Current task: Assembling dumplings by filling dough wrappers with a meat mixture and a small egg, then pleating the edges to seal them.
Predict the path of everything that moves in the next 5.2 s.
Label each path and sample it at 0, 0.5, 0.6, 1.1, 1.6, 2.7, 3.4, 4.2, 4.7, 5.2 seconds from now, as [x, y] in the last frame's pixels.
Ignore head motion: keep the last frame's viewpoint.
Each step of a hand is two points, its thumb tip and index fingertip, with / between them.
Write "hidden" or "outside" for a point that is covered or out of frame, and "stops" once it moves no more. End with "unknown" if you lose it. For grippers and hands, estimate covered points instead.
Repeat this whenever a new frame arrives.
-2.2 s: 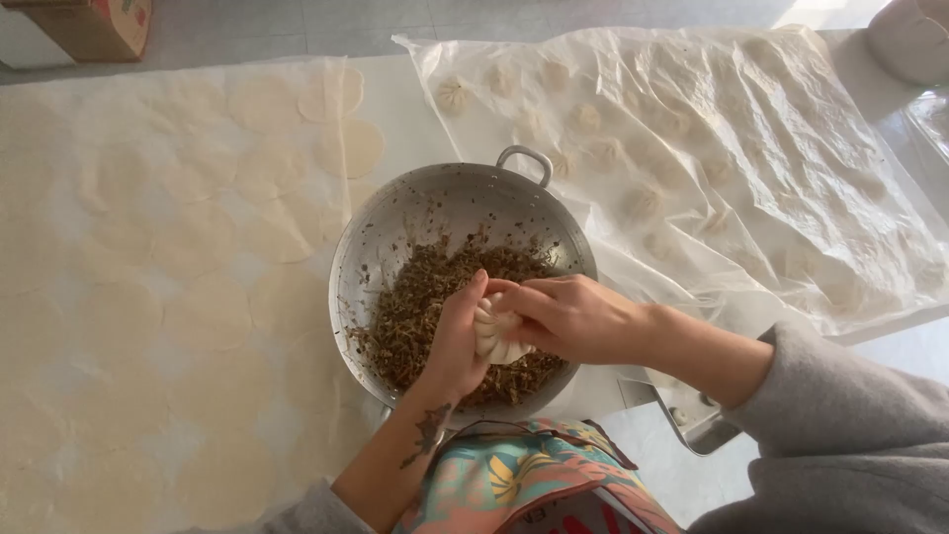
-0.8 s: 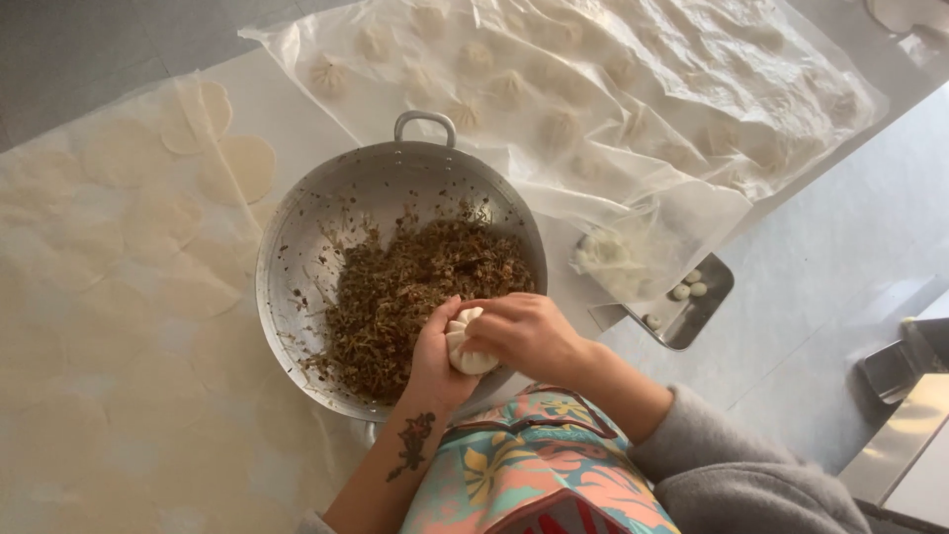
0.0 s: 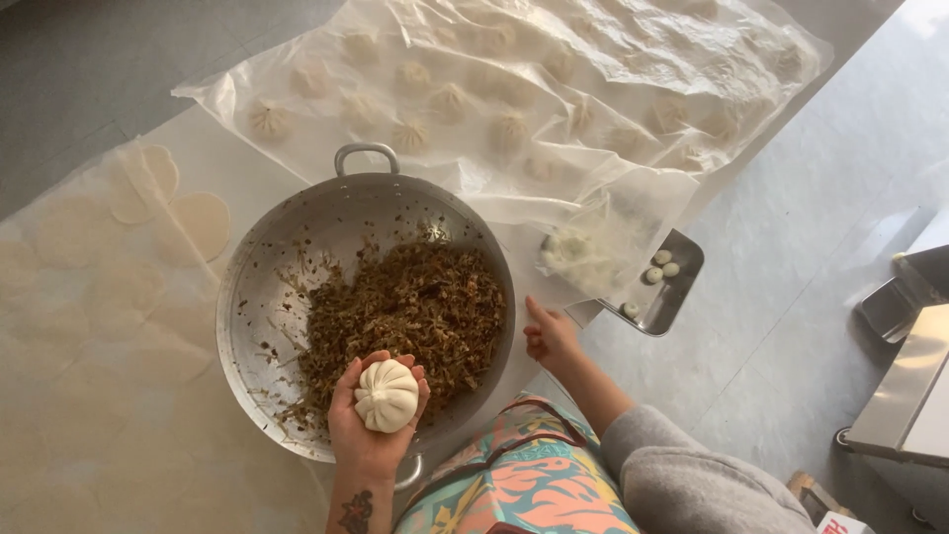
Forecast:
pleated white dumpling: [385, 396] [393, 363] [394, 360] [402, 336] [406, 339] [482, 171] [465, 164] stops
round dough wrapper made into a dumpling: [238, 282] [238, 282] [238, 282] [238, 282] [238, 282] [238, 282] [238, 282] [238, 282] [238, 282] [255, 291]
crinkled translucent plastic sheet: [526, 104] [542, 32] [550, 1] [510, 36] stops
round white paper liner: hidden hidden hidden [502, 249] [486, 190] [466, 165] [466, 165] hidden hidden hidden
left hand: [359, 362]/[384, 359] [358, 338]/[379, 324] [356, 338]/[379, 323] [367, 317]/[386, 303] [371, 319]/[389, 304] [409, 170]/[425, 174] [257, 488]/[242, 504] [368, 477]/[311, 471] [376, 492]/[345, 480] unknown
right hand: [527, 296]/[529, 311] outside outside [500, 266]/[492, 252] [483, 189]/[488, 155] [477, 200]/[469, 147] [522, 149]/[525, 137] [257, 455]/[246, 451] [257, 239]/[262, 228] [255, 263]/[256, 250]

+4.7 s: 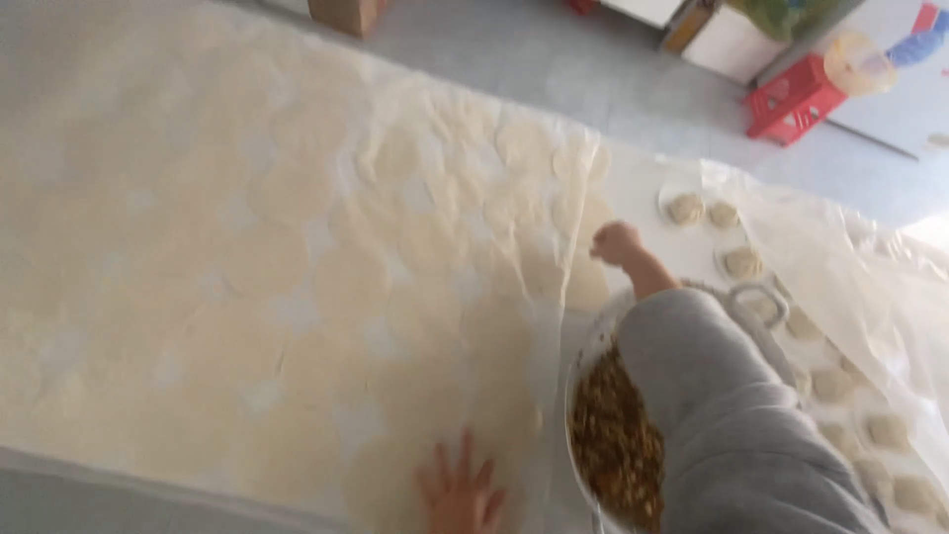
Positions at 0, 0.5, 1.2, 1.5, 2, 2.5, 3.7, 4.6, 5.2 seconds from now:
round dough wrapper made into a dumpling: [584, 282] [583, 283] [645, 401] [720, 487] [662, 488] [611, 482] [749, 359] [794, 387] [628, 370]
metal spoon: hidden hidden hidden hidden [769, 422] [754, 349] [849, 356] [842, 393] [704, 325]
right hand: [593, 250]/[600, 246] [579, 262]/[585, 254] [674, 345]/[654, 355] [696, 388]/[679, 386] [771, 435]/[772, 414] [758, 351]/[751, 347] [867, 339]/[847, 345] [879, 434]/[866, 429] [715, 322]/[704, 324]

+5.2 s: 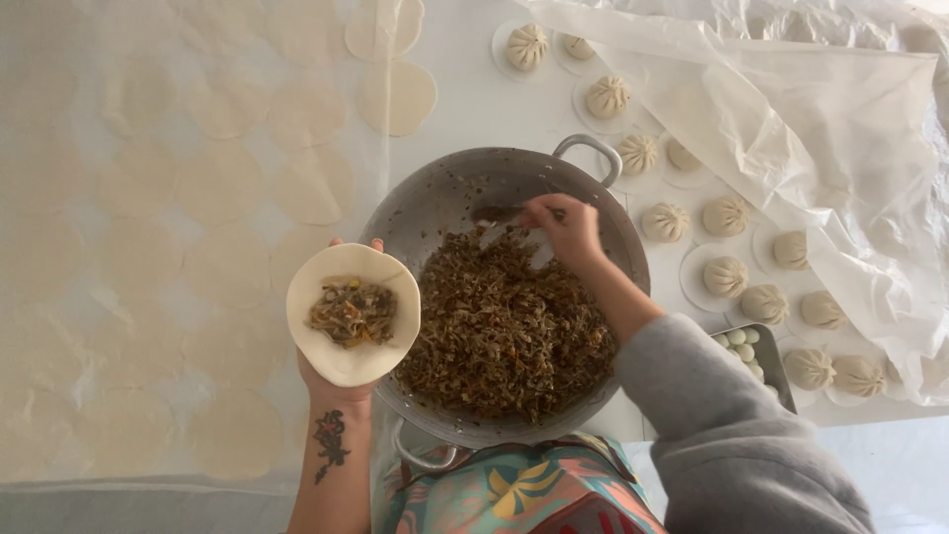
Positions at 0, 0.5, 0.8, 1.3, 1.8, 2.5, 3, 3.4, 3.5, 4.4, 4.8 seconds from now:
round dough wrapper made into a dumpling: [353, 313] [341, 304] [395, 272] [488, 292] [492, 307] [524, 339] [556, 349] [553, 348] [552, 350] [565, 378] [552, 363]
metal spoon: [516, 215] [519, 239] [567, 219] [557, 271] [658, 283] hidden hidden hidden hidden hidden hidden
small peeled quail egg: hidden hidden hidden hidden hidden hidden hidden [707, 345] [722, 348] [581, 383] [560, 363]
left hand: [316, 287]/[328, 243] [308, 279]/[322, 240] [373, 243]/[389, 210] [466, 242]/[494, 219] [472, 262]/[504, 240] [521, 287]/[541, 273] [548, 298]/[569, 283] [536, 293]/[566, 275] [541, 297]/[568, 278] [624, 350]/[634, 363] [527, 304]/[576, 319]
right hand: [533, 207]/[527, 211] [530, 225]/[523, 232] [599, 198]/[587, 207] [598, 276]/[577, 280] [702, 289]/[690, 291] [706, 353]/[707, 344] [692, 364]/[690, 343] [695, 355]/[708, 340] [715, 350]/[730, 343] [623, 346]/[619, 334] [592, 346]/[599, 343]

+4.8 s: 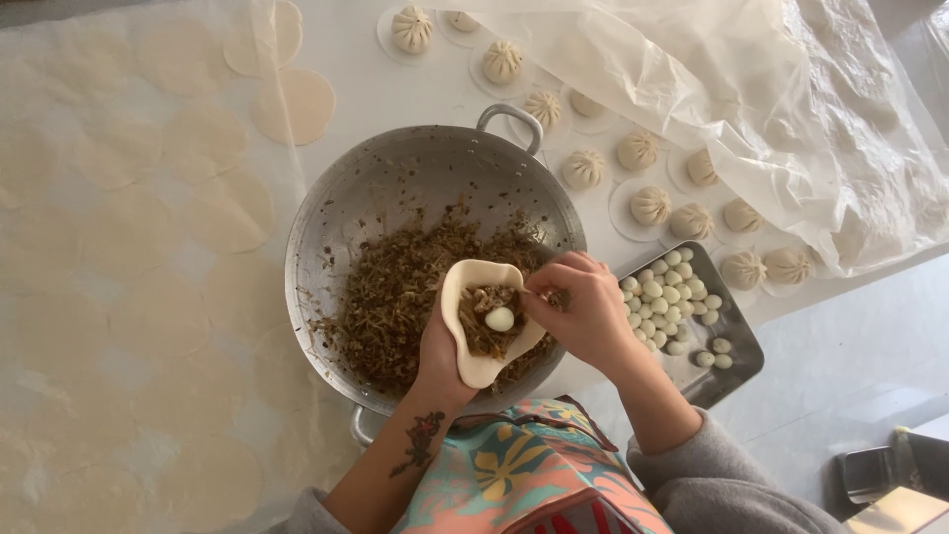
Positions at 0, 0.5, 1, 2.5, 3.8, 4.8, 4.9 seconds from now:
round dough wrapper made into a dumpling: [491, 320] [498, 325] [497, 329] [501, 325] [487, 296] [489, 299] [489, 304]
small peeled quail egg: [500, 319] [501, 323] [503, 325] [504, 319] [490, 289] hidden hidden
left hand: [454, 271]/[505, 274] [450, 278]/[510, 280] [452, 283]/[502, 283] [485, 299]/[503, 276] [492, 290]/[475, 260] [490, 288]/[496, 262] [492, 291]/[503, 268]
right hand: [524, 294]/[529, 290] [530, 289]/[533, 279] [522, 293]/[525, 278] [514, 296]/[515, 276] [513, 287]/[522, 276] [501, 292]/[507, 293] [500, 297]/[508, 298]

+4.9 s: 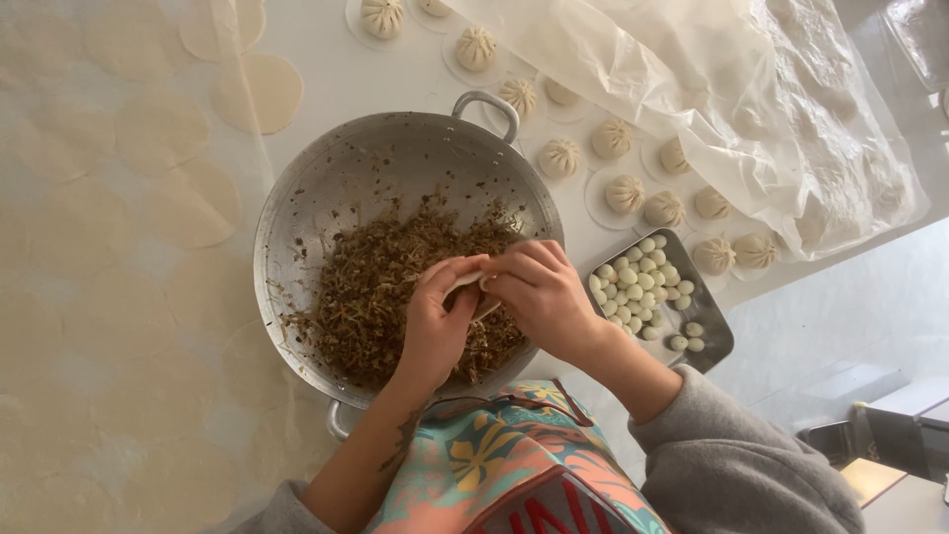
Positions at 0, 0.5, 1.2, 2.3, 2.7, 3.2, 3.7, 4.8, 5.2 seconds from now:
round dough wrapper made into a dumpling: [469, 292] [457, 268] [459, 267] [466, 273] [470, 291] [462, 296] [460, 308] [462, 332] [460, 331]
left hand: [472, 279]/[482, 256] [458, 266]/[445, 231] [457, 263]/[452, 229] [458, 262]/[473, 234] [464, 282]/[472, 241] [435, 255]/[478, 250] [430, 261]/[483, 260] [440, 262]/[499, 290] [443, 260]/[500, 286]
right hand: [480, 285]/[487, 286] [479, 268]/[484, 261] [478, 267]/[484, 258] [470, 281]/[474, 272] [473, 291]/[470, 274] [467, 304]/[477, 302] [470, 317]/[473, 304] [464, 341]/[467, 322] [465, 342]/[464, 323]

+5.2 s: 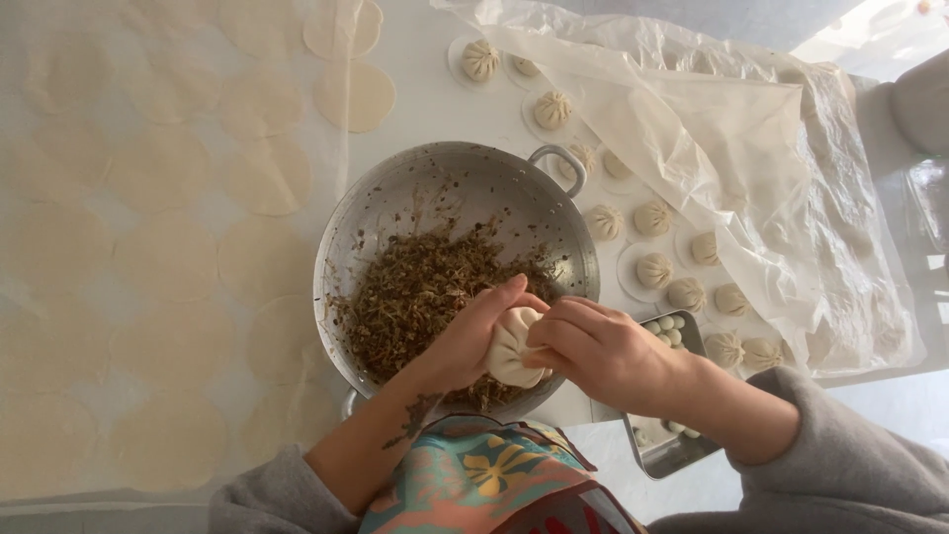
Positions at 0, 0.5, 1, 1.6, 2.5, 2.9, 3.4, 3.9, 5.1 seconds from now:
round dough wrapper made into a dumpling: [517, 347] [521, 335] [516, 346] [517, 342] [531, 359] [541, 329] [544, 329] [501, 323] [648, 292]
round white paper liner: hidden hidden hidden hidden hidden hidden hidden [583, 357] [630, 272]
left hand: [515, 279]/[555, 317] [508, 279]/[554, 296] [533, 289]/[556, 313] [500, 283]/[545, 307] [519, 296]/[552, 325] [523, 284]/[552, 295] [536, 286]/[568, 295] [478, 274]/[531, 287] [575, 245]/[573, 246]
right hand: [527, 356]/[529, 339] [522, 355]/[530, 335] [525, 357]/[520, 339] [520, 349]/[539, 341] [530, 361]/[554, 350] [555, 345]/[565, 332] [568, 373]/[569, 366] [574, 366]/[574, 371] [622, 302]/[653, 267]

